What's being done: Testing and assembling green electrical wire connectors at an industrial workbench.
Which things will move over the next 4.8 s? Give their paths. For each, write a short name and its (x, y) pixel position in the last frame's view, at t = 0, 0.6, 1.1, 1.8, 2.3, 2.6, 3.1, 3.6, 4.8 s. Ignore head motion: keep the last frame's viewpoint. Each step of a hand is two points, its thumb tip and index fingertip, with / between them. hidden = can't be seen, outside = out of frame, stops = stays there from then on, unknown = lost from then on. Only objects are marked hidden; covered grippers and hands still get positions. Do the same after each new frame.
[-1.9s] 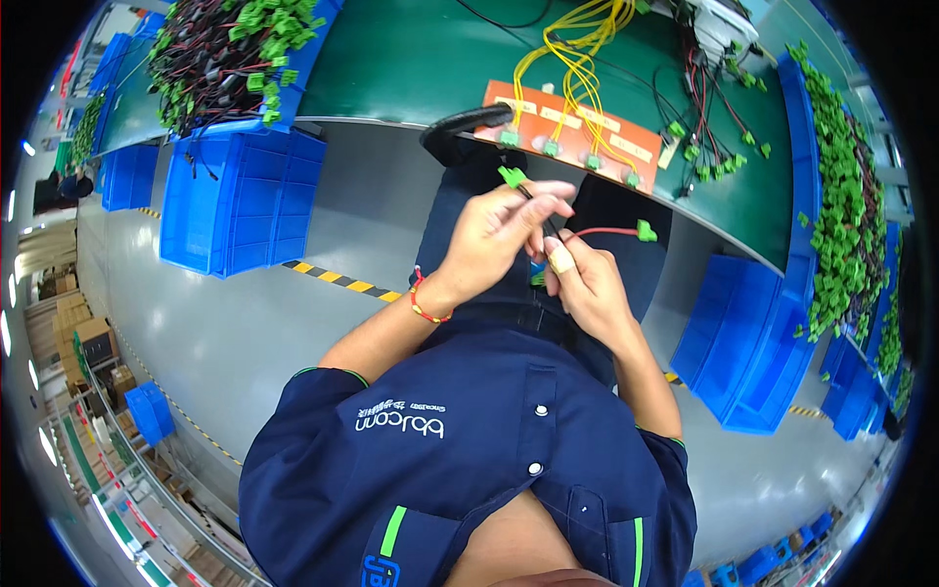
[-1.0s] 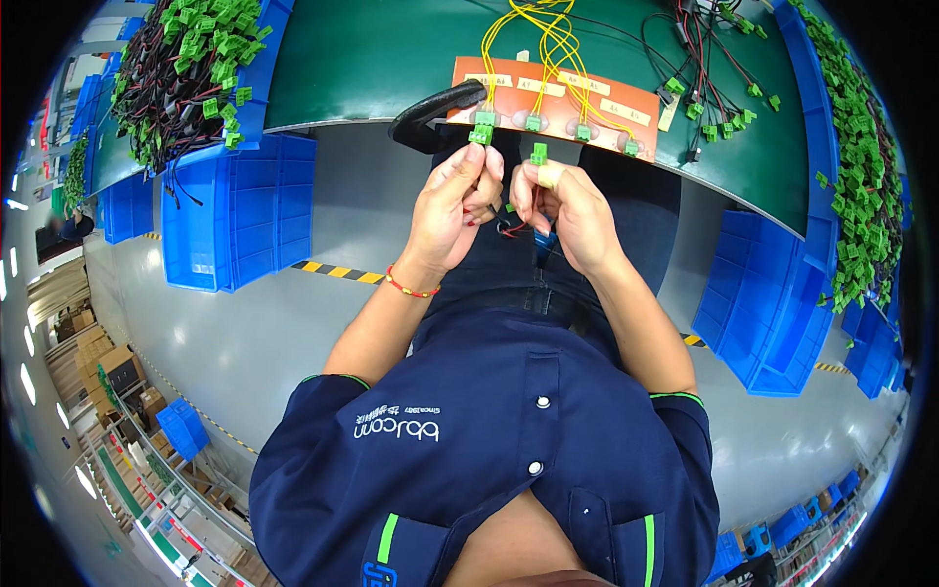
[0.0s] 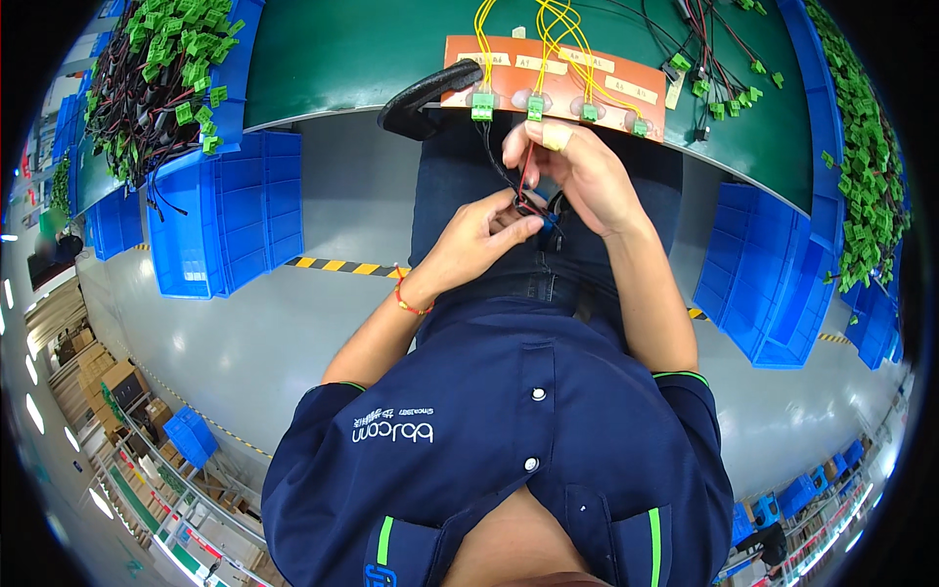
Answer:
red and black wire harness with green connectors: (524, 203) (523, 211) (518, 230) (520, 193) (509, 216) (510, 224) (512, 216) (541, 171) (535, 178)
left hand: (535, 228)/(531, 214) (538, 223)/(545, 211) (523, 244)/(533, 233) (467, 120)/(499, 127) (470, 149)/(502, 156) (475, 152)/(507, 160) (480, 162)/(512, 165) (489, 170)/(498, 154) (567, 244)/(574, 236)
right hand: (539, 129)/(520, 161) (578, 210)/(557, 201) (599, 180)/(580, 167) (595, 151)/(567, 148) (597, 144)/(572, 148) (596, 146)/(582, 149) (601, 136)/(582, 142) (644, 193)/(624, 163) (621, 162)/(633, 159)

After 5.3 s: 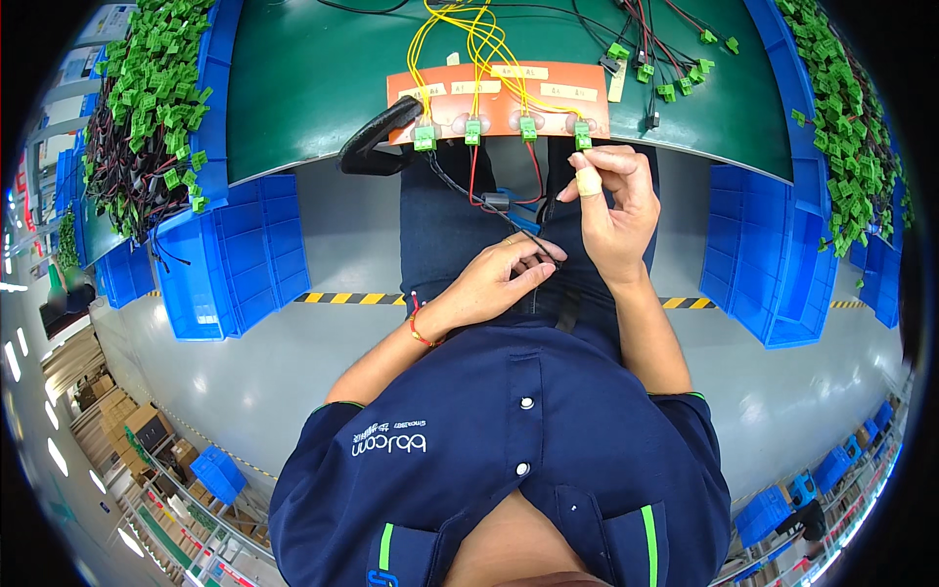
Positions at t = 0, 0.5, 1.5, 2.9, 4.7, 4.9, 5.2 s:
red and black wire harness with green connectors: (496, 198) (492, 196) (501, 216) (484, 265) (504, 250) (513, 247) (545, 220)
red and black wire harness with green connectors: hidden hidden hidden hidden hidden (842, 357) (717, 248)
red and black wire harness with green connectors: hidden hidden hidden hidden hidden (838, 300) (705, 219)
left hand: (550, 269)/(557, 261) (525, 224)/(550, 249) (462, 163)/(490, 169) (471, 233)/(514, 255) (500, 216)/(535, 244) (531, 228)/(560, 248) (572, 224)/(590, 203)
right hand: (578, 165)/(586, 156) (563, 240)/(567, 210) (609, 206)/(584, 206) unknown

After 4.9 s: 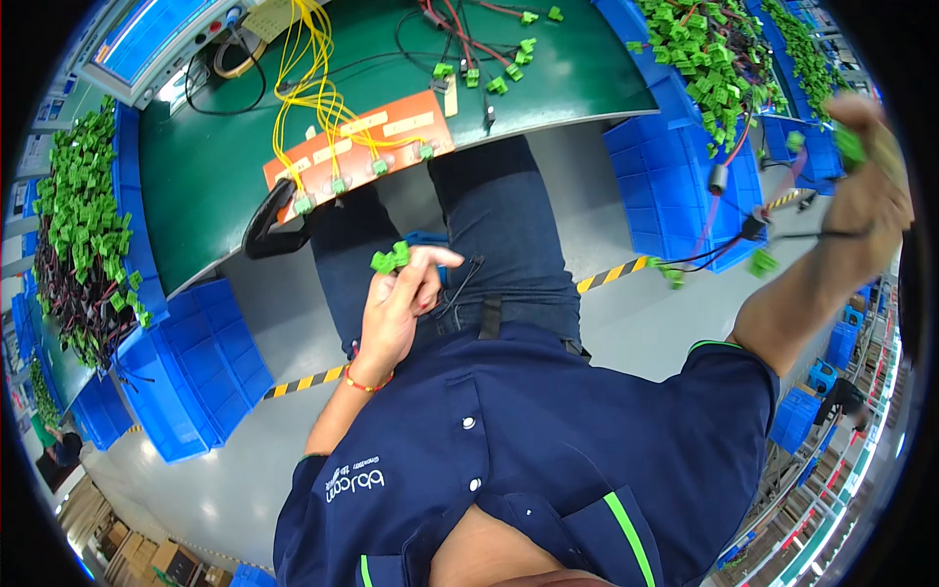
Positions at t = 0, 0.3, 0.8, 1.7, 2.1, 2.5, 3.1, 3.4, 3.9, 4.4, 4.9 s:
red and black wire harness with green connectors: (411, 276) (433, 243) (383, 257) (313, 281) (275, 288) (296, 279) (301, 271) stops
red and black wire harness with green connectors: (751, 227) (532, 193) (429, 230) (379, 259) (342, 264) (358, 268) (364, 270) (353, 264) (354, 263) (364, 261) (367, 264)
red and black wire harness with green connectors: (719, 179) (510, 174) (488, 244) (435, 240) (444, 249) (430, 248) (412, 290) (408, 264) (403, 263) (431, 276) (446, 285)
left hand: (420, 254)/(454, 261) (454, 236)/(470, 212) (414, 242)/(431, 227) (350, 252)/(359, 237) (251, 263)/(281, 244) (300, 246)/(328, 232) (316, 229)/(344, 223) (310, 233)/(337, 232) stops
right hand: (831, 110)/(809, 59) (518, 132)/(529, 159) (485, 203)/(458, 213) (442, 243)/(431, 230) (472, 230)/(458, 231) (437, 273)/(436, 260) (383, 305)/(377, 293) (367, 212)/(362, 229) (358, 199)/(349, 219) (418, 285)/(412, 276) (441, 335)/(435, 334)

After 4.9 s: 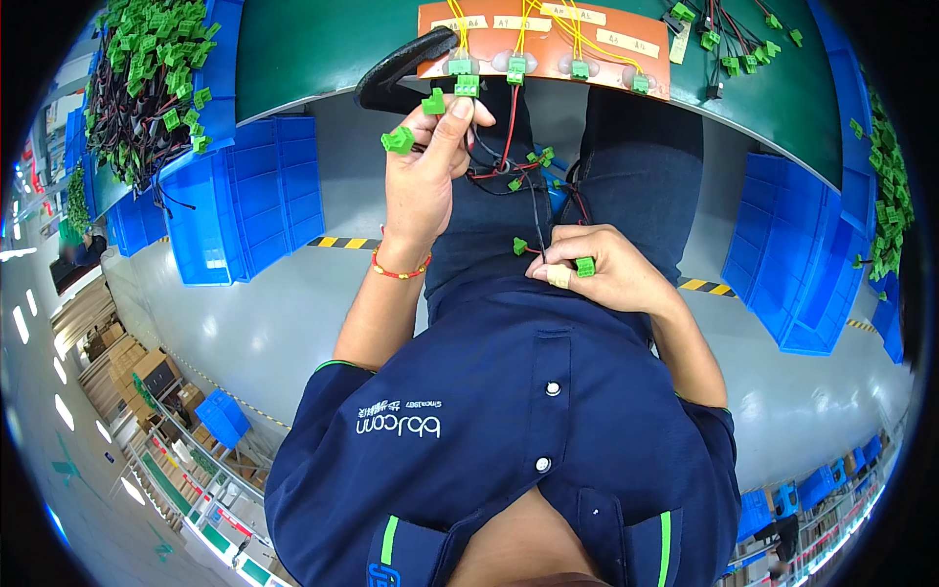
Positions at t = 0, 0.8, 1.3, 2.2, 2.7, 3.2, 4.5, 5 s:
red and black wire harness with green connectors: (415, 135) (437, 148) (477, 182) (505, 181) (462, 170) (475, 196) (501, 186) (525, 184)
red and black wire harness with green connectors: (502, 166) (499, 159) (510, 188) (535, 154) (533, 155) (536, 155) (542, 156) (553, 152)
red and black wire harness with green connectors: (572, 227) (569, 227) (590, 202) (593, 187) (585, 178) (590, 172) (606, 196) (610, 192)
left hand: (457, 104)/(482, 112) (476, 141)/(498, 125) (524, 204)/(534, 195) (544, 165)/(547, 126) (522, 152)/(527, 125) (526, 176)/(534, 138) (556, 178)/(557, 178) (576, 169)/(589, 173)
right hand: (543, 277)/(535, 271) (539, 275)/(529, 275) (603, 174)/(569, 173) (576, 139)/(547, 149) (567, 122)/(544, 131) (577, 105)/(561, 120) (596, 151)/(581, 134) (627, 140)/(591, 126)

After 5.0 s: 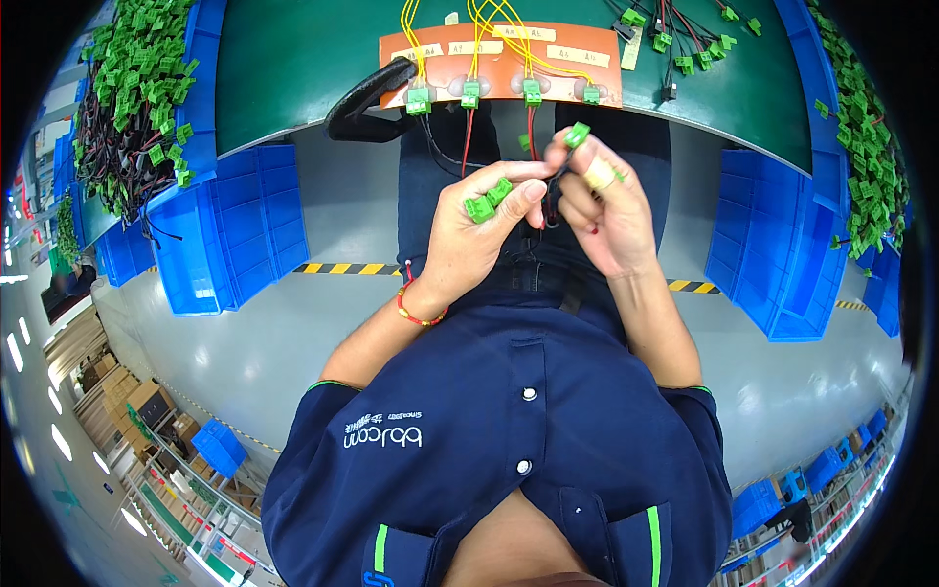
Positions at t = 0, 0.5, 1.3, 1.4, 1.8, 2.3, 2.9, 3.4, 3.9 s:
red and black wire harness with green connectors: (489, 203) (480, 225) (444, 198) (435, 193) (409, 201) (395, 153) (422, 244) (433, 251) (483, 205)
red and black wire harness with green connectors: (514, 169) (498, 168) (487, 159) (487, 162) (486, 164) (486, 163) (512, 243) (505, 254) (514, 208)
red and black wire harness with green connectors: (572, 203) (561, 198) (563, 233) (572, 238) (585, 240) (574, 240) (592, 206) (576, 199) (546, 175)
left hand: (536, 184)/(550, 186) (521, 210)/(526, 204) (483, 177)/(511, 183) (476, 171)/(501, 171) (441, 170)/(459, 162) (417, 123)/(465, 112) (466, 231)/(481, 268) (506, 257)/(514, 248) (537, 206)/(537, 188)
right hand: (585, 150)/(550, 141) (609, 125)/(566, 108) (565, 262)/(543, 220) (596, 254)/(574, 224) (647, 245)/(613, 240) (606, 228)/(581, 231) (691, 141)/(623, 135) (709, 144)/(611, 120) (607, 174)/(545, 118)

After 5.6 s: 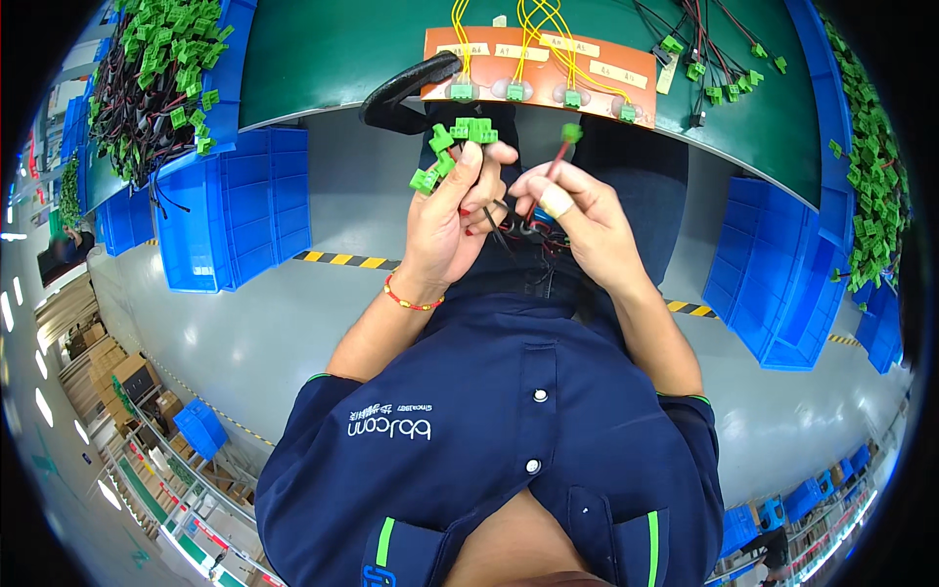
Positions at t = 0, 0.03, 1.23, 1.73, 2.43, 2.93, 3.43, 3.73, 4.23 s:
red and black wire harness with green connectors: (437, 176) (435, 173) (425, 151) (414, 155) (468, 196) (472, 199) (464, 198) (470, 204) (471, 205)
red and black wire harness with green connectors: (464, 161) (463, 158) (444, 136) (436, 144) (485, 180) (486, 179) (479, 176) (486, 181) (492, 182)
red and black wire harness with green connectors: (525, 223) (520, 220) (513, 191) (503, 185) (512, 194) (512, 198) stops
left hand: (459, 147)/(505, 159) (458, 143)/(504, 151) (444, 122)/(476, 136) (444, 124)/(480, 123) (502, 193)/(508, 200) (517, 209)/(508, 211) (516, 206)/(528, 190) (523, 213)/(533, 202) (514, 216)/(531, 202)
right hand: (536, 191)/(516, 190) (545, 186)/(522, 184) (566, 170)/(543, 213) (531, 128)/(509, 170) (525, 120)/(499, 166) (521, 120)/(499, 166) (571, 144)/(541, 168) (584, 179)/(544, 183) (588, 173)/(563, 181)

